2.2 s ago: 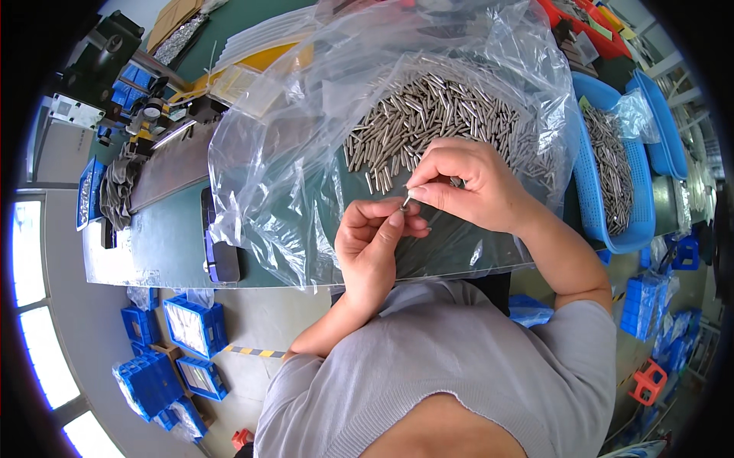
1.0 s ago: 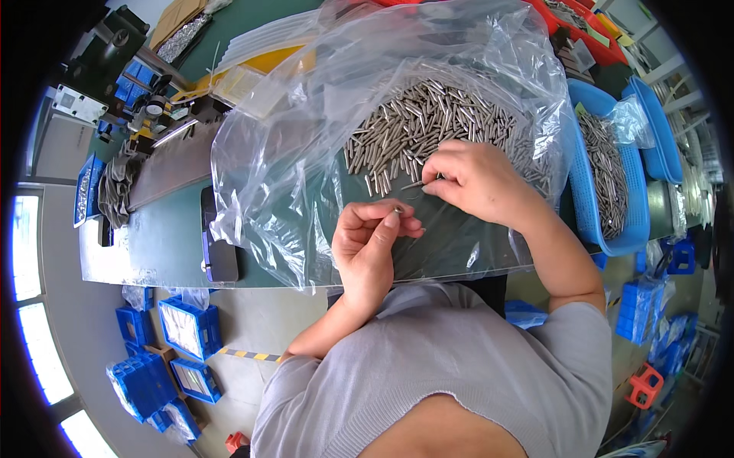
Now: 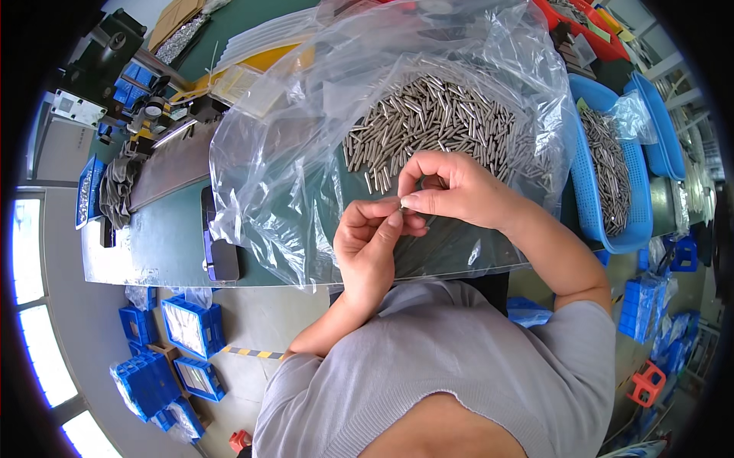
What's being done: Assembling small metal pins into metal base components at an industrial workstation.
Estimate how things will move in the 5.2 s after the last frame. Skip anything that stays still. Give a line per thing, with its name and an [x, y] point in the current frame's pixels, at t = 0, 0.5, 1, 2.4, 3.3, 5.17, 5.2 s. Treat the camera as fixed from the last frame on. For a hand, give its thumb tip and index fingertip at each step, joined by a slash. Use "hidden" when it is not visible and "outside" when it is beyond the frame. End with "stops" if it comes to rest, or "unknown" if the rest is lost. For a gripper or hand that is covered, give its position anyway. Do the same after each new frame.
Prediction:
small metal pin: [403, 205] [418, 182] hidden hidden hidden hidden hidden
small metal pin: hidden hidden [410, 185] [457, 145] hidden hidden hidden
right hand: [411, 203]/[409, 196] [430, 161]/[425, 167] [429, 187]/[426, 178] [453, 127]/[446, 139] [440, 185]/[440, 180] [435, 168]/[440, 162] [434, 168]/[439, 164]

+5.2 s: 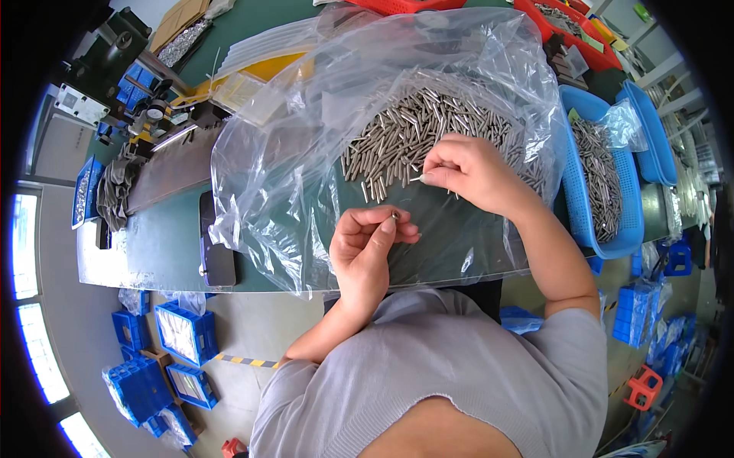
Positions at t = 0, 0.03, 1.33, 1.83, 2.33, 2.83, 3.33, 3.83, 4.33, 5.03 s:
small metal pin: hidden hidden hidden hidden hidden hidden hidden [408, 198] [395, 210] hidden
right hand: [430, 178]/[434, 171] [428, 177]/[434, 173] [423, 180]/[425, 171] [416, 190]/[415, 190] [406, 210]/[406, 205] [407, 211]/[407, 206] [431, 179]/[436, 176] [420, 186]/[417, 187] [403, 213]/[402, 210] [413, 188]/[411, 177]

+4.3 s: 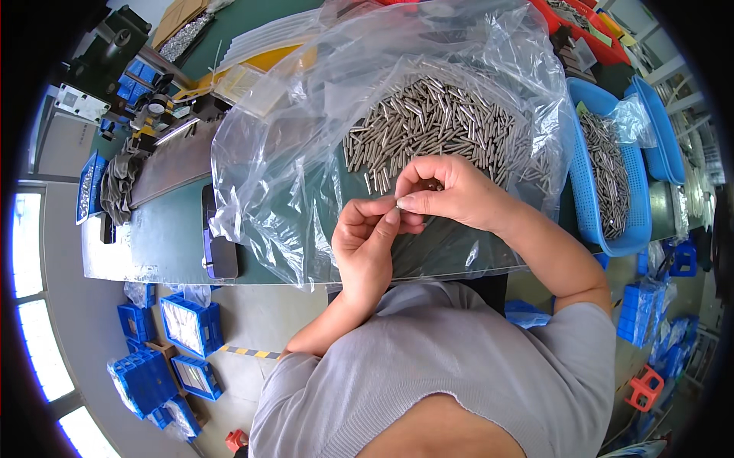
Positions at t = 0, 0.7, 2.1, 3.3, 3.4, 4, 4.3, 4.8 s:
right hand: [407, 206]/[405, 202] [417, 181]/[415, 170] [402, 202]/[404, 201] [418, 170]/[421, 164] [417, 171]/[419, 162] [419, 183]/[416, 183] [412, 193]/[409, 192] [405, 207]/[406, 201]

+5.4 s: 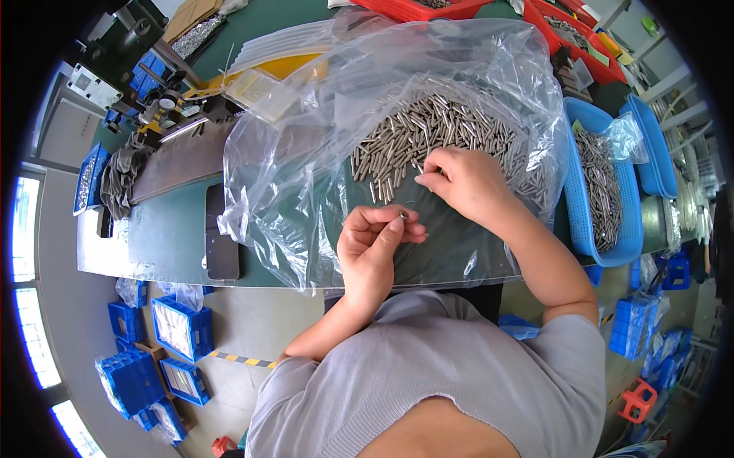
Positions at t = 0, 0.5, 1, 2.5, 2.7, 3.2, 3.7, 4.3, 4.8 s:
small metal base component: [404, 215] [404, 213] [402, 216] [402, 214] [407, 223] [423, 242] [400, 218] stops
small metal pin: hidden [414, 190] [409, 204] hidden hidden hidden hidden hidden hidden
small metal pin: hidden hidden hidden hidden hidden hidden [411, 192] [393, 211] [436, 165]
left hand: [395, 220]/[396, 214] [394, 217]/[395, 212] [394, 218]/[395, 211] [394, 219]/[395, 212] [397, 227]/[397, 221] [416, 245]/[418, 239] [392, 225]/[393, 217] [387, 221]/[388, 213] [390, 219]/[390, 213]
right hand: [424, 179]/[435, 175] [424, 177]/[418, 183] [419, 192]/[408, 192] [603, 150]/[602, 136] [475, 187]/[469, 175] [404, 199]/[388, 192] [426, 186]/[422, 179] [409, 209]/[403, 204] [444, 150]/[434, 152]

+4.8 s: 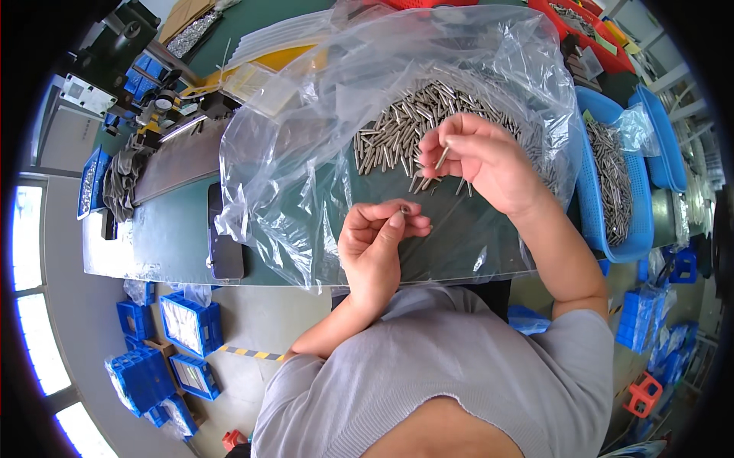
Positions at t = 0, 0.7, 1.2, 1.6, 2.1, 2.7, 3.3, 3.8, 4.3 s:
small metal pin: hidden [410, 187] [415, 204] [421, 209] [400, 204] [456, 146] hidden hidden hidden
right hand: [450, 142]/[439, 144] [425, 183]/[428, 176] [434, 196]/[439, 190] [435, 204]/[441, 196] [412, 203]/[417, 200] [453, 136]/[444, 143] [433, 190]/[434, 184] [452, 193]/[444, 185] [434, 188]/[439, 182]

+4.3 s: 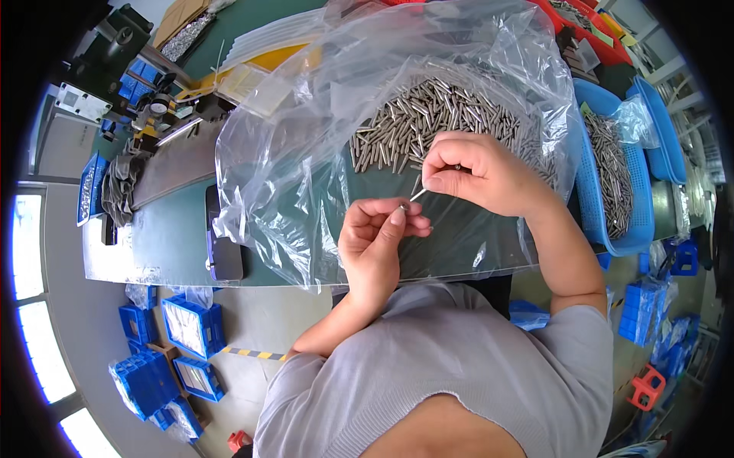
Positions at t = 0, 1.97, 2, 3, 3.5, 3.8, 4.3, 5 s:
small metal pin: hidden hidden hidden hidden hidden [413, 186] [405, 193] [400, 200]
right hand: [433, 183]/[437, 177] [421, 186]/[430, 182] [421, 187]/[429, 182] [439, 147]/[440, 152] [423, 186]/[432, 176] [422, 175]/[417, 178] [413, 180]/[402, 180] [409, 199]/[405, 197]

